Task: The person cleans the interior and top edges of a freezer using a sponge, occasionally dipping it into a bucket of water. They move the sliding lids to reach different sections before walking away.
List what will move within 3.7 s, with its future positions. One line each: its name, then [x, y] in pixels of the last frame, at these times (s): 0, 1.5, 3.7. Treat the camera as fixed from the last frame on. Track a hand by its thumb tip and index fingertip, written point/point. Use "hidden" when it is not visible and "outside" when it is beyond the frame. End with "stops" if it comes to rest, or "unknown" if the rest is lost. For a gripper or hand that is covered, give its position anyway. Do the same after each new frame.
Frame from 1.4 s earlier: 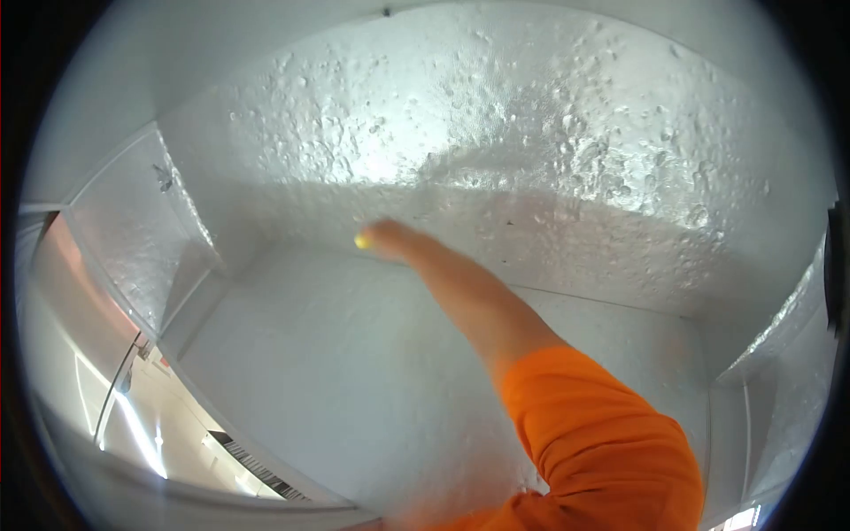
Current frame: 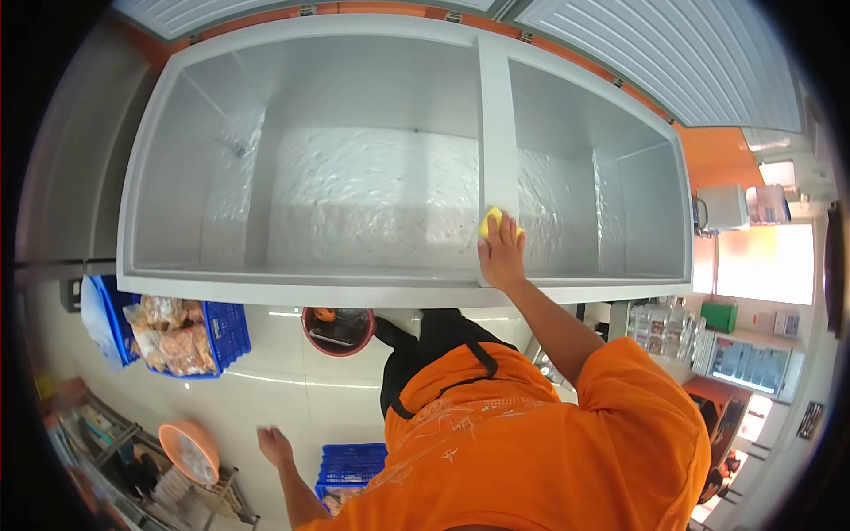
yellow sponge: [495, 222] [448, 147] [395, 204]
left hand: [271, 425]/[272, 431] [358, 20]/[352, 16] [369, 33]/[364, 30]
right hand: [488, 238]/[494, 215] [453, 144]/[452, 145] [389, 216]/[390, 202]

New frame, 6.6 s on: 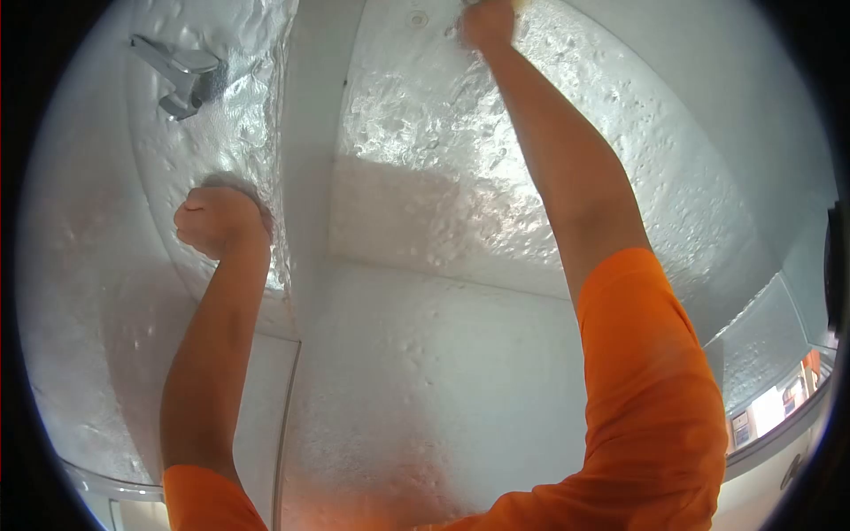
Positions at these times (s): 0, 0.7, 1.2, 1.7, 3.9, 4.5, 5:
yellow sponge: [515, 5] outside [372, 114] [355, 182] [459, 272] [372, 243] [333, 244]
left hand: [195, 197]/[219, 190] [188, 193]/[205, 196] stops
right hand: [484, 9]/outside outside [400, 115]/[381, 95] [360, 205]/[343, 190] [435, 268]/[455, 263] [372, 259]/[373, 237] [330, 269]/[331, 235]

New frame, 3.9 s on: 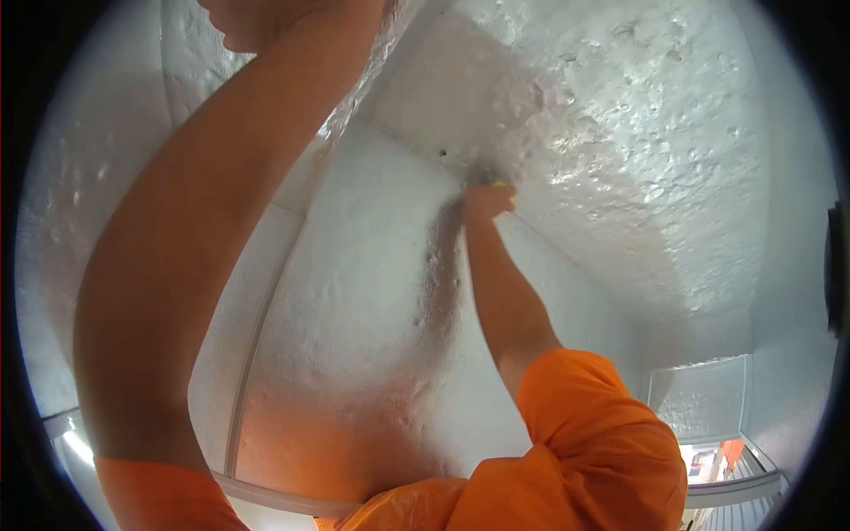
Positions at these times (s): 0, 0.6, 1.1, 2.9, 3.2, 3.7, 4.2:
yellow sponge: [505, 194] [441, 123] [387, 106] [309, 403] outside outside [441, 491]
left hand: outside outside outside outside [337, 366]/[336, 340] [344, 511]/[344, 495] [345, 523]/[345, 514]
right hand: [481, 178]/[503, 182] [432, 141]/[445, 117] [370, 135]/[388, 95] [316, 427]/[296, 381] outside/[375, 527] outside [456, 500]/[456, 488]

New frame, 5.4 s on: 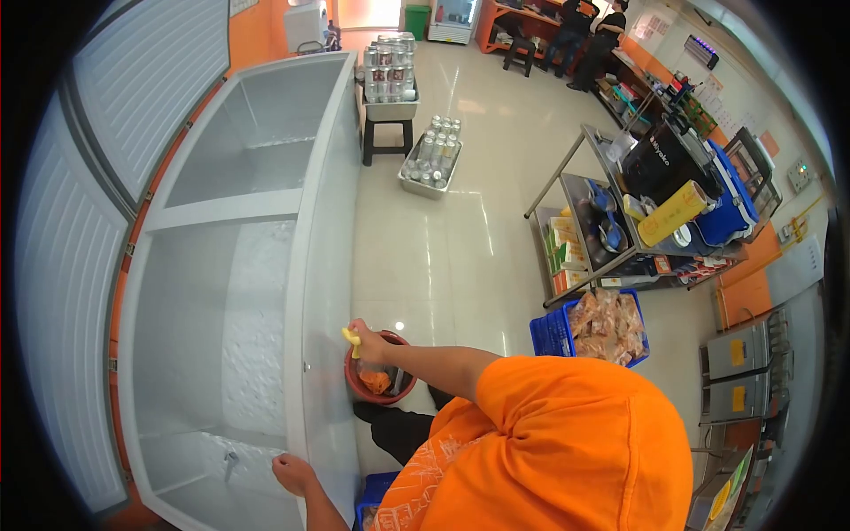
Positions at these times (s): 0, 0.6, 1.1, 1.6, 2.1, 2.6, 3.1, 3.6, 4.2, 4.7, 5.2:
yellow sponge: [352, 340] hidden hidden hidden hidden [280, 416] [259, 423] [256, 406] [334, 428] stops
right hand: [360, 343]/[350, 332] [332, 339]/[347, 353] [330, 341]/[350, 354] [321, 350]/[342, 358] [319, 355]/[336, 364] [274, 415]/[273, 415] [255, 339]/[253, 332] [269, 338]/[275, 335] [275, 338]/[282, 337] stops

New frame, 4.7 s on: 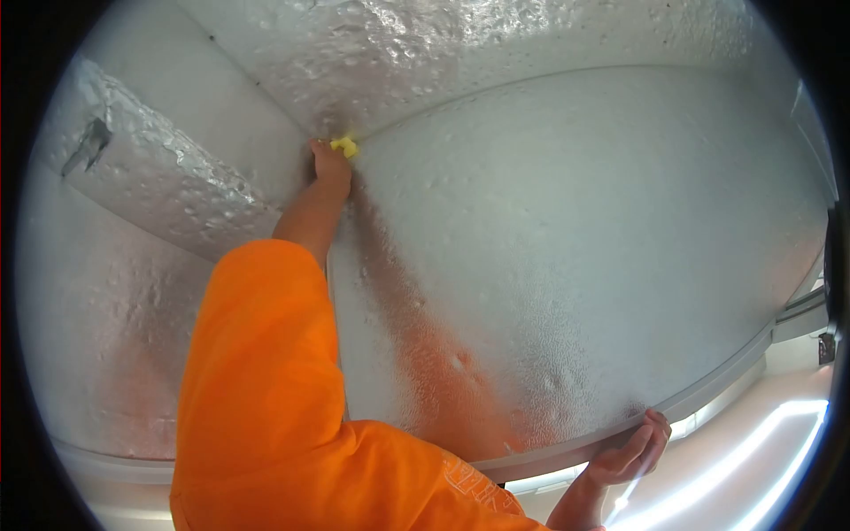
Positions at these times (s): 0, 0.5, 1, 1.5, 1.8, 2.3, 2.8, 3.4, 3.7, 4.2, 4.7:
yellow sponge: [344, 146] [345, 147] [349, 152] [346, 156] [349, 179] [353, 223] [366, 239] [574, 518] [607, 454] [589, 394] [591, 396]
left hand: [342, 162]/[337, 144] [333, 159]/[335, 142] [335, 158]/[337, 150] [330, 164]/[334, 155] [331, 192]/[334, 185] [324, 242]/[330, 228] [352, 250]/[353, 234] [565, 511]/[575, 503] [612, 464]/[613, 441] [592, 401]/[598, 390] [595, 400]/[594, 395]
right hand: [647, 427]/[643, 420] [646, 426]/[644, 418] [644, 423]/[640, 416] [645, 422]/[642, 415] [640, 425]/[639, 418] [637, 445]/[639, 446] [634, 452]/[635, 450] [588, 410]/[585, 403] [537, 363]/[533, 361] [515, 364]/[512, 361] [506, 363]/[503, 359]

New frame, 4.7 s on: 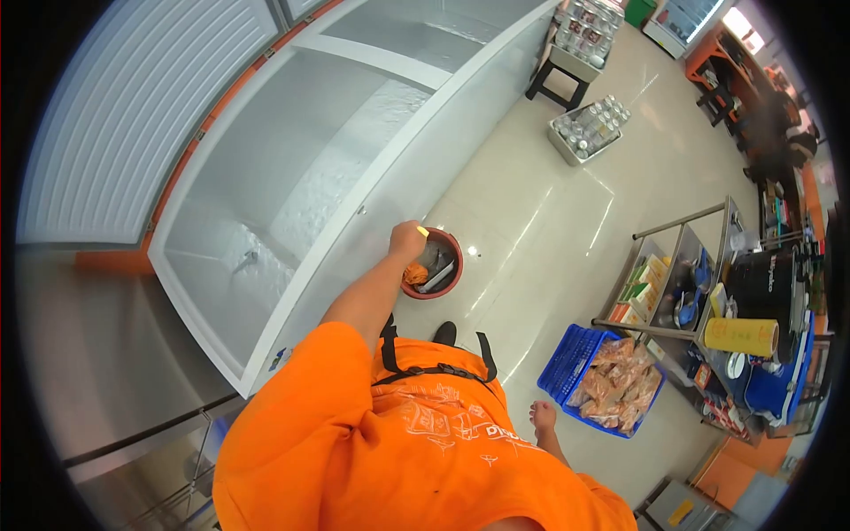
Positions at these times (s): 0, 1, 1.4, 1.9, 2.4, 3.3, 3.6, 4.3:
yellow sponge: [421, 232] [409, 235] [404, 232] [415, 233] [415, 243] [357, 179] [341, 213] [359, 194]
small metal scraper: [246, 260] [246, 260] [246, 260] [246, 260] [246, 260] [246, 260] [246, 260] [266, 261]
left hand: [419, 228]/[418, 228] [423, 233]/[408, 241] [413, 231]/[405, 241] [424, 234]/[416, 241] [418, 243]/[407, 240] [258, 245]/[266, 245] [246, 273]/[242, 267] [264, 263]/[262, 264]
right hand: [535, 398]/[533, 398] [531, 363]/[532, 363] [537, 378]/[537, 380] [536, 379]/[537, 379] [530, 345]/[529, 345] [358, 189]/[359, 175] [341, 228]/[339, 212] [358, 209]/[358, 192]

